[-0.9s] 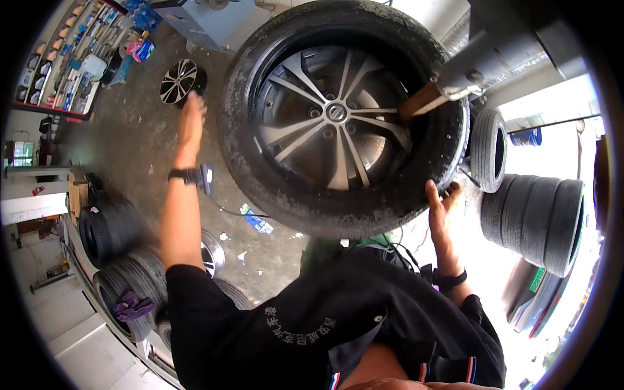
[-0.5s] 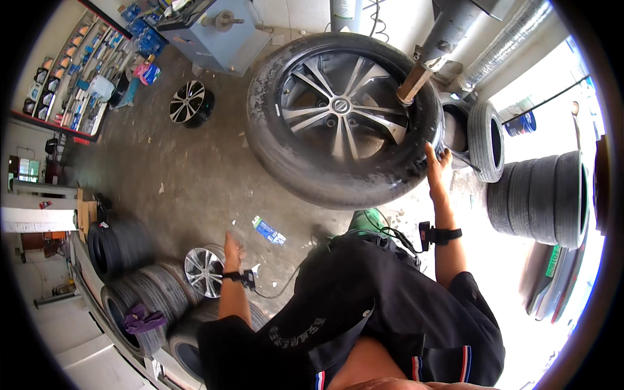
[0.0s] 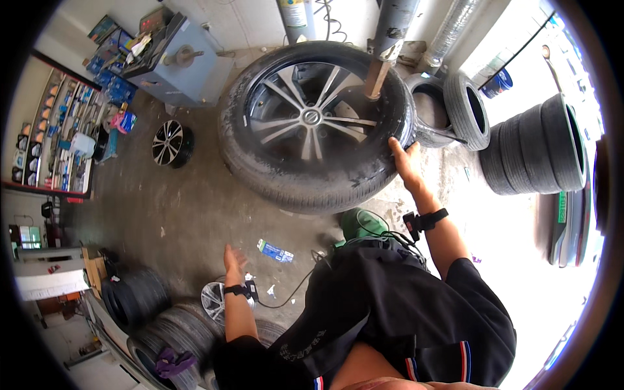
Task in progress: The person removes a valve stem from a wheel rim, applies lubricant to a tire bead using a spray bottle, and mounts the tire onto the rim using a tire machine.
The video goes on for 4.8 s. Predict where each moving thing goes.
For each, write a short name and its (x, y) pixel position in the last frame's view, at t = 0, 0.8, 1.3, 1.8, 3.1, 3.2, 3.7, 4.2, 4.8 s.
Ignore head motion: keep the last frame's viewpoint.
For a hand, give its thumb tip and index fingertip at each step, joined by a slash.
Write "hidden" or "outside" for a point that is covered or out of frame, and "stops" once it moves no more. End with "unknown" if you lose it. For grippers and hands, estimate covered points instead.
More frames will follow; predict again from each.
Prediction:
right hand: (391, 140)/(409, 141) (391, 137)/(420, 155) (400, 141)/(418, 144) (397, 143)/(417, 147) (399, 136)/(416, 138) (399, 137)/(417, 139) (400, 139)/(419, 141) stops

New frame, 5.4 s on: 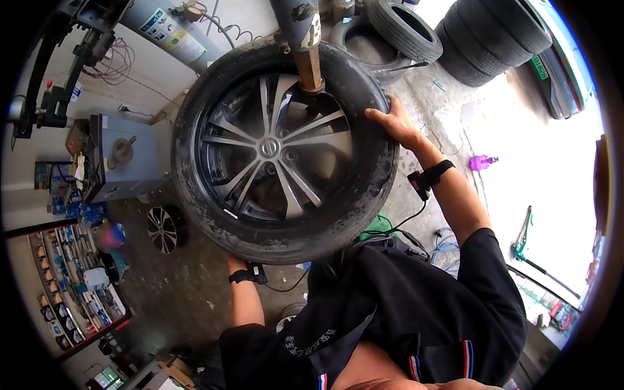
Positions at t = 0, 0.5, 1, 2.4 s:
right hand: (367, 111)/(387, 99) (366, 110)/(385, 96) (368, 113)/(386, 101) (353, 90)/(374, 94)

